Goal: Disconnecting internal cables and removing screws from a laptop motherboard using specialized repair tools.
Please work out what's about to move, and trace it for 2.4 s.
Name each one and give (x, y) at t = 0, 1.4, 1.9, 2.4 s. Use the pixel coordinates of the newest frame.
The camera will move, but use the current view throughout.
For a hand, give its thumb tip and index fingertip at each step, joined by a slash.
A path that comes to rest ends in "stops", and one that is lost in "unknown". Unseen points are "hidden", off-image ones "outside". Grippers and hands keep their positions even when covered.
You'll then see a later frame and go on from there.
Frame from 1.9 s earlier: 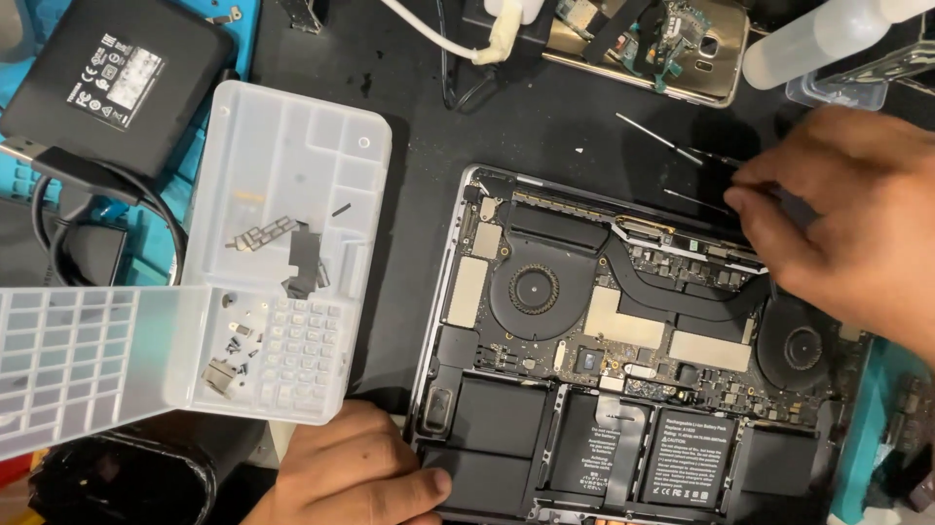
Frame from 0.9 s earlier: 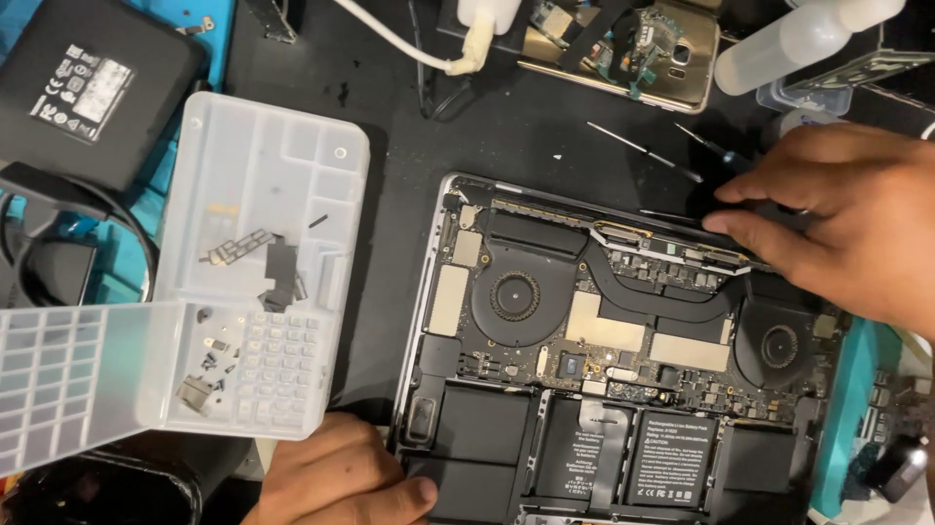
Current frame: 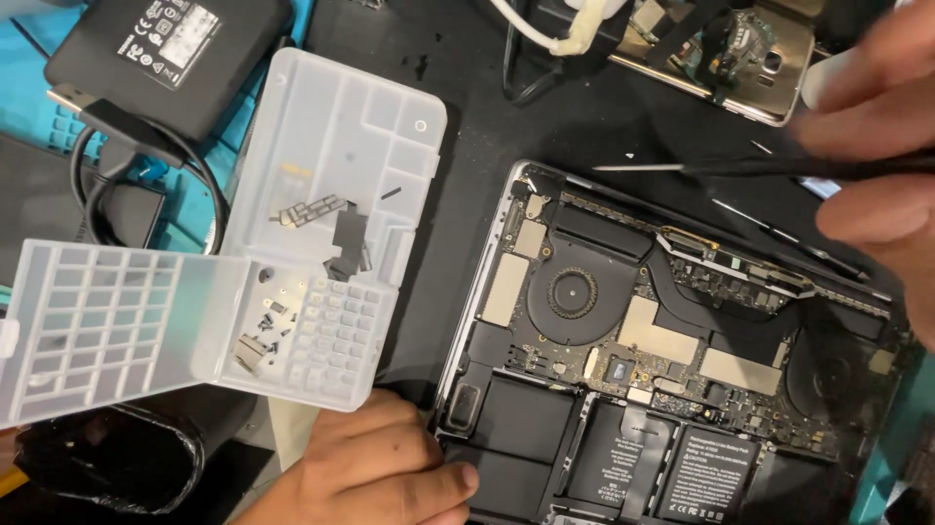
black precision screwdriver: hidden (666, 153) (721, 132) (762, 117)
left hand: (483, 505)/(468, 476) (477, 486)/(471, 465) (476, 483)/(470, 461) (468, 484)/(475, 467)

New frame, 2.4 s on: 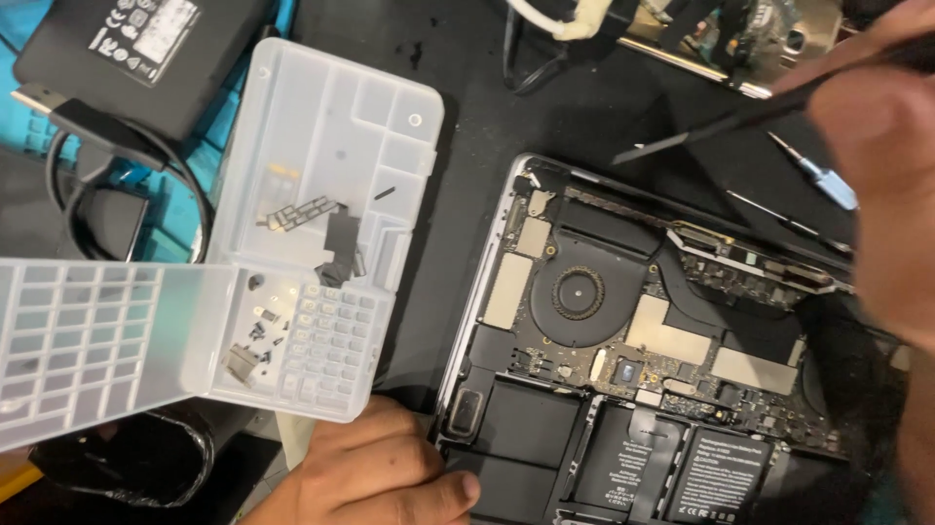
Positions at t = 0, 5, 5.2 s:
black precision screwdriver: (782, 104) (824, 169) (824, 169)
left hand: (471, 497)/(477, 480) outside (576, 496)/outside
right hand: (878, 77)/(784, 90) (810, 288)/(787, 274) outside/(621, 421)

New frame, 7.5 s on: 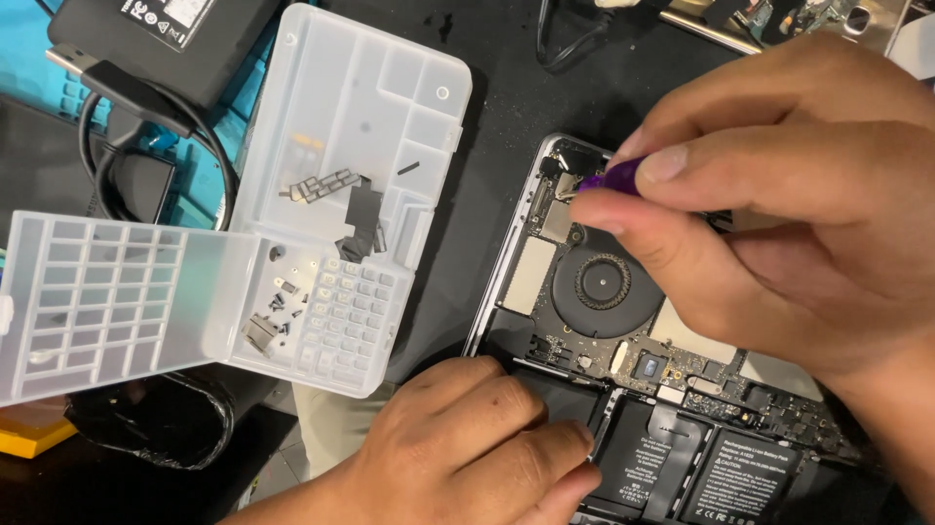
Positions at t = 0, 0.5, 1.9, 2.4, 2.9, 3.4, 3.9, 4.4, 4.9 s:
purple screwdriver: (611, 181) (630, 168) (630, 162) (649, 156) (689, 139) (658, 143) (660, 141) (659, 142) (643, 148)
left hand: (598, 472)/(582, 435) (596, 404)/(587, 401) (511, 226)/(505, 241) (516, 212)/(503, 243) (505, 226)/(496, 272) (558, 344)/(512, 397) (540, 330)/(525, 341) (543, 325)/(522, 333) (547, 307)/(517, 313)
right hand: (575, 203)/(665, 170) (634, 183)/(694, 163) (612, 195)/(704, 138) (667, 153)/(725, 124) (694, 137)/(825, 109) (651, 137)/(763, 114) (652, 133)/(754, 112) (650, 135)/(753, 115) (652, 142)/(731, 107)

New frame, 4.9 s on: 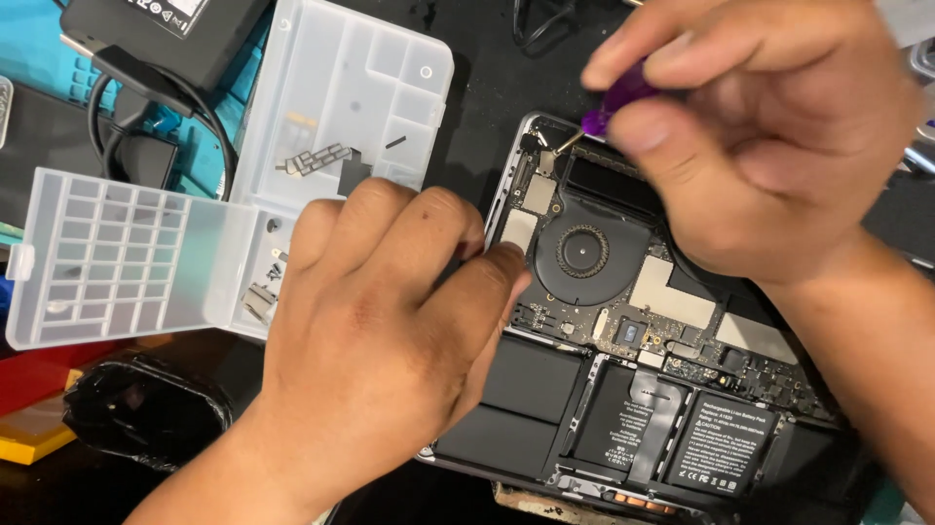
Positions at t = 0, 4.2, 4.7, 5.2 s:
purple screwdriver: (609, 111) hidden (748, 95) (727, 105)
left hand: (524, 257)/(497, 266) outside/(257, 494) outside/(9, 426) (240, 320)/(269, 236)

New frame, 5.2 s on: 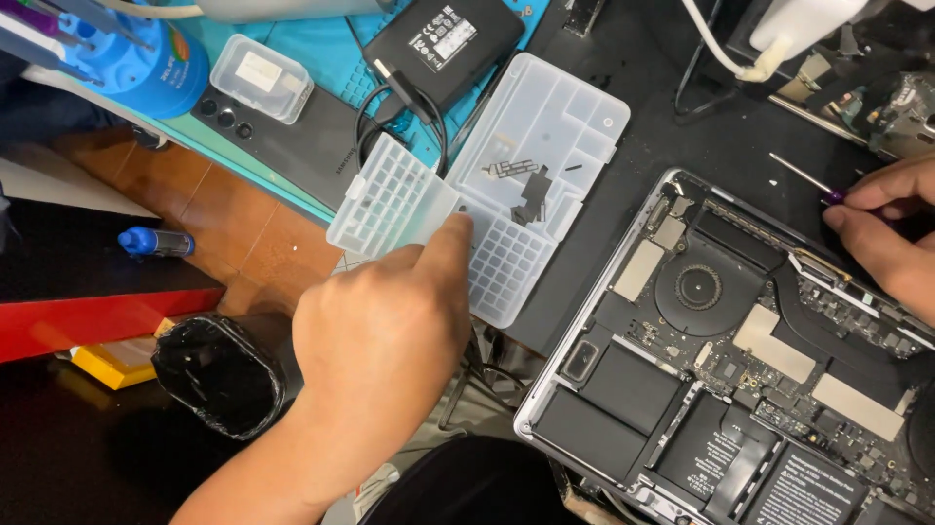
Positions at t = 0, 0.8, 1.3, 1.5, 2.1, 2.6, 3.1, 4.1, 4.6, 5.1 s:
purple screwdriver: (839, 197) (871, 187) (865, 145) (807, 146) (785, 143) (773, 155) (726, 152) (775, 120) (760, 135) (787, 132)
left hand: (416, 280)/(454, 221) (603, 405)/(599, 401) (631, 413)/(630, 402) (636, 406)/(630, 393) (634, 404)/(632, 386) (635, 400)/(634, 387) (633, 398)/(634, 387) (738, 143)/(727, 162) (722, 172)/(702, 162) (643, 160)/(647, 174)
right hand: (838, 212)/(853, 206) (880, 194)/(852, 161) (868, 146)/(870, 122) (786, 145)/(792, 134) (766, 141)/(769, 138) (760, 157)/(748, 148) (728, 142)/(726, 121) (730, 130)/(791, 87) (792, 123)/(847, 50) (757, 142)/(826, 86)

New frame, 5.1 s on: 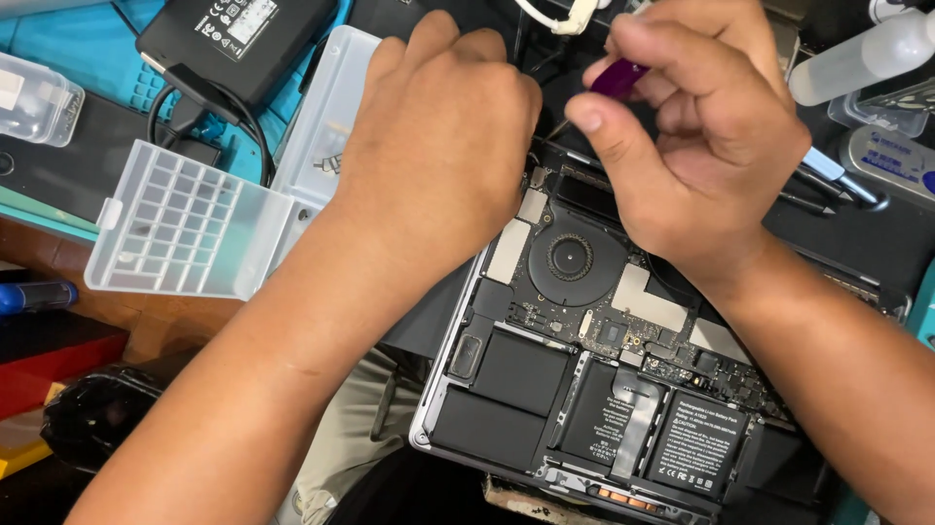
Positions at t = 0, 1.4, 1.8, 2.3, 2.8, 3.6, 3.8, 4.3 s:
purple screwdriver: (603, 90) (602, 118) (612, 115) (612, 137) (623, 111) (655, 104) (661, 109) (733, 101)
left hand: (491, 136)/(501, 150) (506, 125)/(496, 139) (512, 132)/(505, 140) (531, 135)/(523, 147) (521, 147)/(519, 163) (537, 165)/(518, 171) (556, 176)/(528, 169) (265, 259)/(257, 258)
right hand: (580, 104)/(627, 36) (576, 133)/(622, 68) (647, 102)/(636, 45) (614, 116)/(652, 80) (612, 128)/(654, 46) (682, 104)/(728, 23) (684, 112)/(747, 32) (781, 86)/(793, 33)

